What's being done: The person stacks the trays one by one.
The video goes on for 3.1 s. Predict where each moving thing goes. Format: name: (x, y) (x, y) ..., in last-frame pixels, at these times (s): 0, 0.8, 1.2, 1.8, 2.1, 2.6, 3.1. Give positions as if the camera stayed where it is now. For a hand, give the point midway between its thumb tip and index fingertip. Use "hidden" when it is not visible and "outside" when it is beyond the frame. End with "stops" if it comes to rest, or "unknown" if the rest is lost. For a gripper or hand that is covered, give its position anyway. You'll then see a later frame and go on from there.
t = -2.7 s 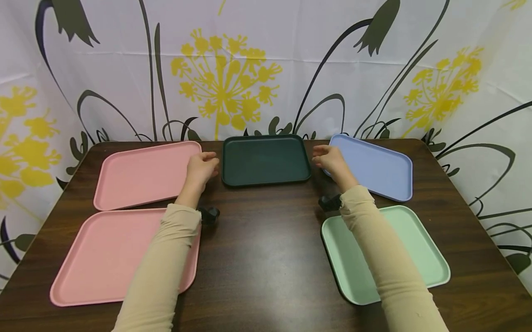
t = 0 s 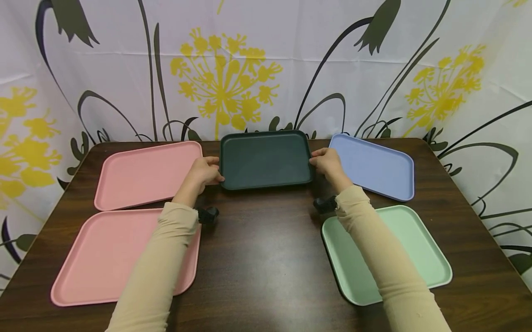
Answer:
dark green tray: (266, 160) (265, 168) (265, 175) (267, 185) stops
left hand: (212, 168) (208, 170) (209, 178) (210, 188) stops
right hand: (298, 160) (300, 167) (303, 176) (302, 184) stops

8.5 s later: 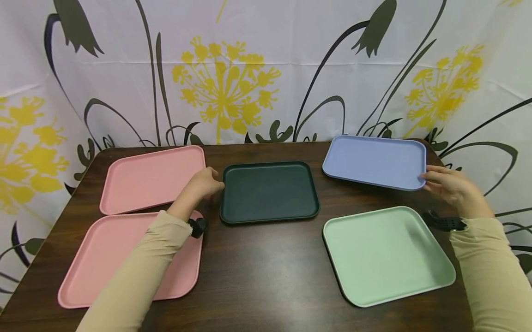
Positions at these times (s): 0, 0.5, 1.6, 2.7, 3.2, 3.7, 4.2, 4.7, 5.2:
blue tray: (376, 162) (374, 159) hidden (335, 170) (321, 172) (307, 172) (292, 174) (280, 180) (274, 184)
left hand: (211, 180) (233, 159) (283, 163) (276, 175) (263, 179) (248, 176) (233, 178) (222, 185) (218, 191)

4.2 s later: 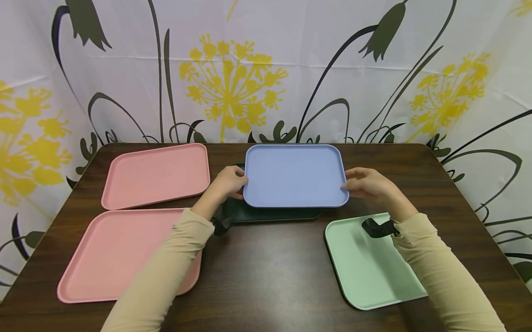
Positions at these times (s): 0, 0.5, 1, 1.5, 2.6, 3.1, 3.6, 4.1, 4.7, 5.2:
blue tray: (295, 175) (283, 181) (277, 184) (274, 187) stops
left hand: (237, 177) (226, 184) (221, 190) stops
right hand: (331, 181) (319, 184) (312, 187) (310, 190) (307, 192) (308, 191) (320, 192) (348, 199) (369, 205) (374, 211)

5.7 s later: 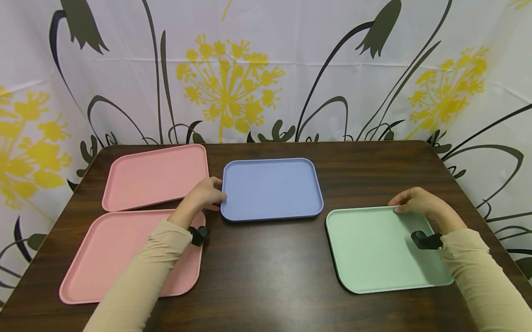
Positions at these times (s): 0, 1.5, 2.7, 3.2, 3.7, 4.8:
mint green tray: (388, 248) hidden (385, 209) (385, 208) (383, 202) (380, 186)
left hand: (215, 191) (216, 190) (216, 190) (216, 191) (215, 190) (249, 167)

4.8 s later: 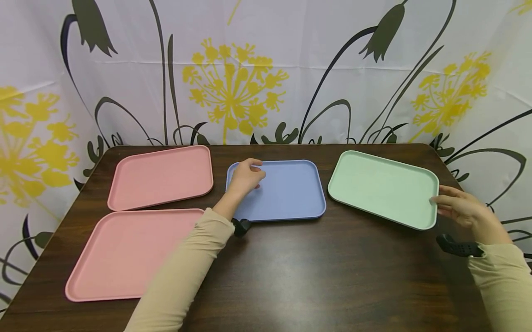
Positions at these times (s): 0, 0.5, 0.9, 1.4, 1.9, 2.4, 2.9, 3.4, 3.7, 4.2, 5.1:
mint green tray: (383, 188) (379, 184) (372, 185) (364, 186) (355, 187) (342, 181) (322, 174) (301, 173) (291, 176) (281, 182) (275, 185)
left hand: (253, 168) (283, 177) (295, 179) (301, 179) (295, 179) (282, 176) (261, 171) (240, 174) (231, 179) (222, 183) (217, 186)

